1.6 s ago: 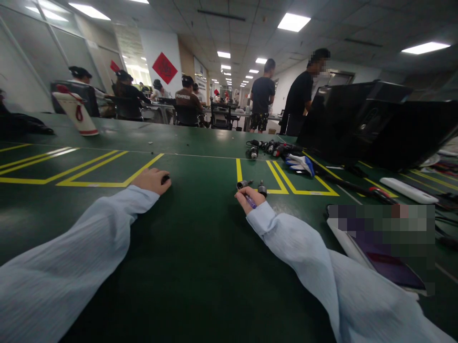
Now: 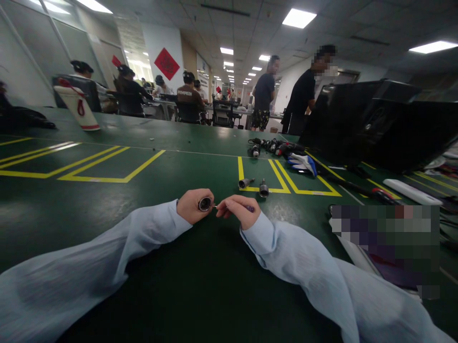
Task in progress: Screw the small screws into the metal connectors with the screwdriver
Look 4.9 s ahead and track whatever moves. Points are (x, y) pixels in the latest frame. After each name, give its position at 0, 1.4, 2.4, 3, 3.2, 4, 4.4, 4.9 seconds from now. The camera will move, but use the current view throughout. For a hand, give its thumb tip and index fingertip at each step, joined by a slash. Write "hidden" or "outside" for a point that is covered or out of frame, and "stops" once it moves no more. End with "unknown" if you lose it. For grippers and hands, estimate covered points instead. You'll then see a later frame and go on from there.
purple-handled screwdriver: (239, 207) (231, 210) (227, 210) (228, 210) (229, 213) (232, 213) (230, 215) (232, 210)
round metal connector: (205, 204) (205, 210) (203, 206) (204, 208) (204, 209) (207, 217) (203, 211) (204, 204)
left hand: (214, 206)/(210, 207) (217, 213)/(211, 214) (214, 210)/(209, 211) (216, 212)/(210, 213) (217, 212)/(209, 213) (219, 222)/(213, 224) (219, 216)/(210, 216) (209, 206)/(211, 211)
right hand: (226, 201)/(218, 209) (230, 205)/(221, 210) (227, 206)/(218, 208) (229, 204)/(221, 208) (230, 207)/(222, 213) (232, 205)/(225, 213) (229, 209)/(221, 216) (234, 205)/(227, 212)

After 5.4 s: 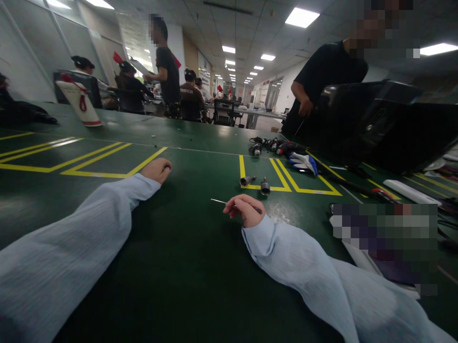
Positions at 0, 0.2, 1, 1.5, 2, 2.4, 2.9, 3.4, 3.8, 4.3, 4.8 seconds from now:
purple-handled screwdriver: (233, 205) (232, 207) (232, 201) (245, 200) (245, 202) (245, 202) (249, 200) (249, 200) (248, 203) stops
round metal connector: (167, 169) (147, 163) (151, 167) (221, 232) (215, 203) (197, 192) (194, 190) (211, 213) (209, 205) (212, 201) (209, 199)
left hand: (169, 169)/(171, 168) (150, 166)/(150, 165) (164, 167)/(153, 167) (233, 245)/(224, 230) (233, 253)/(228, 227) (225, 226)/(218, 214) (220, 228)/(217, 211) (218, 227)/(218, 212) (215, 212)/(218, 204) (218, 213)/(223, 214) (215, 206)/(219, 208)
right hand: (234, 200)/(228, 206) (230, 202)/(225, 208) (230, 198)/(226, 201) (235, 197)/(234, 198) (234, 202)/(236, 198) (235, 201)/(235, 197) (241, 191)/(238, 201) (243, 190)/(240, 206) (240, 196)/(236, 203) (237, 198)/(243, 214) (237, 195)/(237, 211)

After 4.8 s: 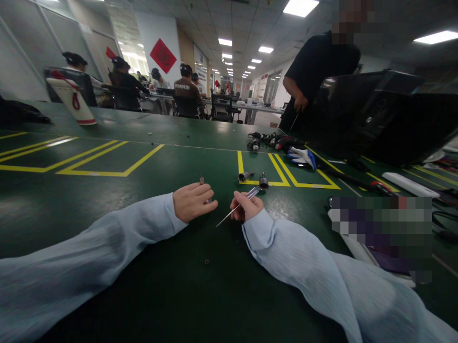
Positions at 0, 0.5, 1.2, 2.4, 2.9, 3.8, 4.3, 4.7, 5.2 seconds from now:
purple-handled screwdriver: (243, 201) (241, 200) (233, 204) (231, 207) (228, 210) (229, 211) (227, 217) (223, 223) (237, 210)
small dark ring: (207, 261) (207, 261) (207, 261) (207, 261) (207, 261) (207, 261) (207, 261) (204, 264) (204, 224)
left hand: (211, 202)/(216, 203) (199, 191)/(213, 185) (209, 200)/(212, 183) (210, 196)/(213, 186) (209, 194)/(213, 188) (209, 195)/(213, 189) (206, 195)/(208, 189) (206, 196)/(208, 188) (206, 197)/(204, 187)
right hand: (233, 190)/(233, 206) (230, 192)/(228, 203) (218, 203)/(217, 214) (218, 202)/(212, 201) (217, 206)/(210, 205) (217, 205)/(210, 207) (213, 214)/(217, 233) (204, 225)/(212, 243) (226, 203)/(222, 216)

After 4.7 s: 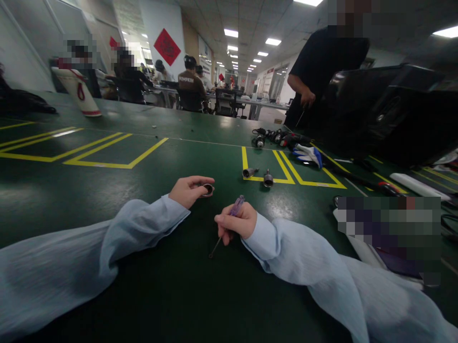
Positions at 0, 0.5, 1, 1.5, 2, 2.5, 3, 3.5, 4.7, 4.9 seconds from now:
purple-handled screwdriver: (231, 216) (245, 204) (241, 201) (240, 204) (251, 198) (253, 196) (245, 200) (247, 198) (238, 207) (235, 210)
round metal connector: (208, 190) (210, 188) (215, 190) (214, 192) (212, 192) (212, 192) (213, 191) (215, 189) (218, 192) (216, 193)
small dark ring: (210, 256) (210, 217) hidden hidden hidden hidden hidden hidden hidden hidden
right hand: (212, 218)/(219, 235) (234, 197)/(229, 210) (230, 198)/(225, 198) (229, 200)/(224, 201) (238, 189)/(237, 203) (238, 190)/(247, 208) (230, 199)/(244, 217) (234, 188)/(239, 202) (226, 202)/(223, 204) (223, 204)/(219, 206)

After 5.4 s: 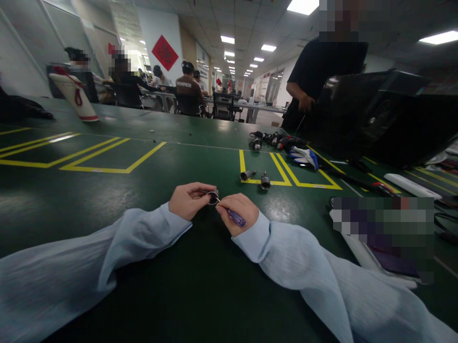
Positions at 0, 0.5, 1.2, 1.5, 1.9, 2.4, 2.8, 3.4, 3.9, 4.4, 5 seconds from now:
purple-handled screwdriver: (230, 213) (230, 214) (230, 214) (231, 215) (230, 216) (230, 216) (233, 215) (265, 176) (265, 178) (251, 200) (243, 214)
round metal connector: (213, 198) (213, 197) (214, 197) (214, 196) (213, 196) (214, 195) (214, 194) (220, 169) (240, 169) stops
round metal connector: (266, 182) (266, 182) (266, 182) (266, 182) (266, 182) (266, 182) (266, 182) (267, 178) (256, 187) (238, 201) (218, 198)
left hand: (215, 198)/(216, 189) (216, 197)/(217, 189) (216, 199)/(217, 190) (216, 198)/(217, 190) (215, 199)/(216, 191) (214, 198)/(216, 190) (216, 197)/(216, 187) (221, 172)/(221, 163) (237, 166)/(236, 156) (230, 220)/(237, 198) (223, 220)/(231, 217)
right hand: (219, 209)/(216, 210) (219, 210)/(216, 211) (220, 211)/(215, 213) (220, 211)/(215, 214) (219, 211)/(215, 214) (219, 212)/(215, 215) (220, 212)/(217, 213) (261, 174)/(261, 172) (261, 184)/(260, 177) (234, 204)/(241, 198) (228, 222)/(232, 214)

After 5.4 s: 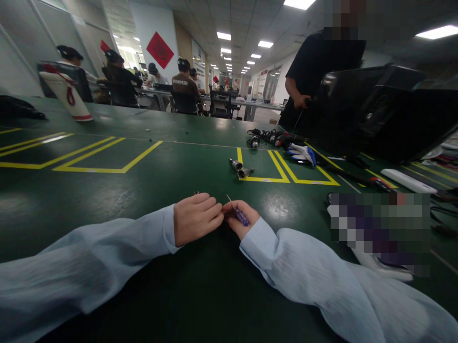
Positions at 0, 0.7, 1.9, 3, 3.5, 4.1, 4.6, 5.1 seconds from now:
purple-handled screwdriver: (239, 213) (252, 207) (244, 211) (232, 219) (227, 225) stops
left hand: (217, 216)/(223, 220) (208, 208)/(212, 194) (209, 212)/(212, 193) (210, 204)/(212, 191) stops
right hand: (226, 220)/(223, 211) (237, 199)/(236, 214) (227, 207)/(229, 218) (221, 216)/(213, 214) (218, 223)/(208, 219) stops

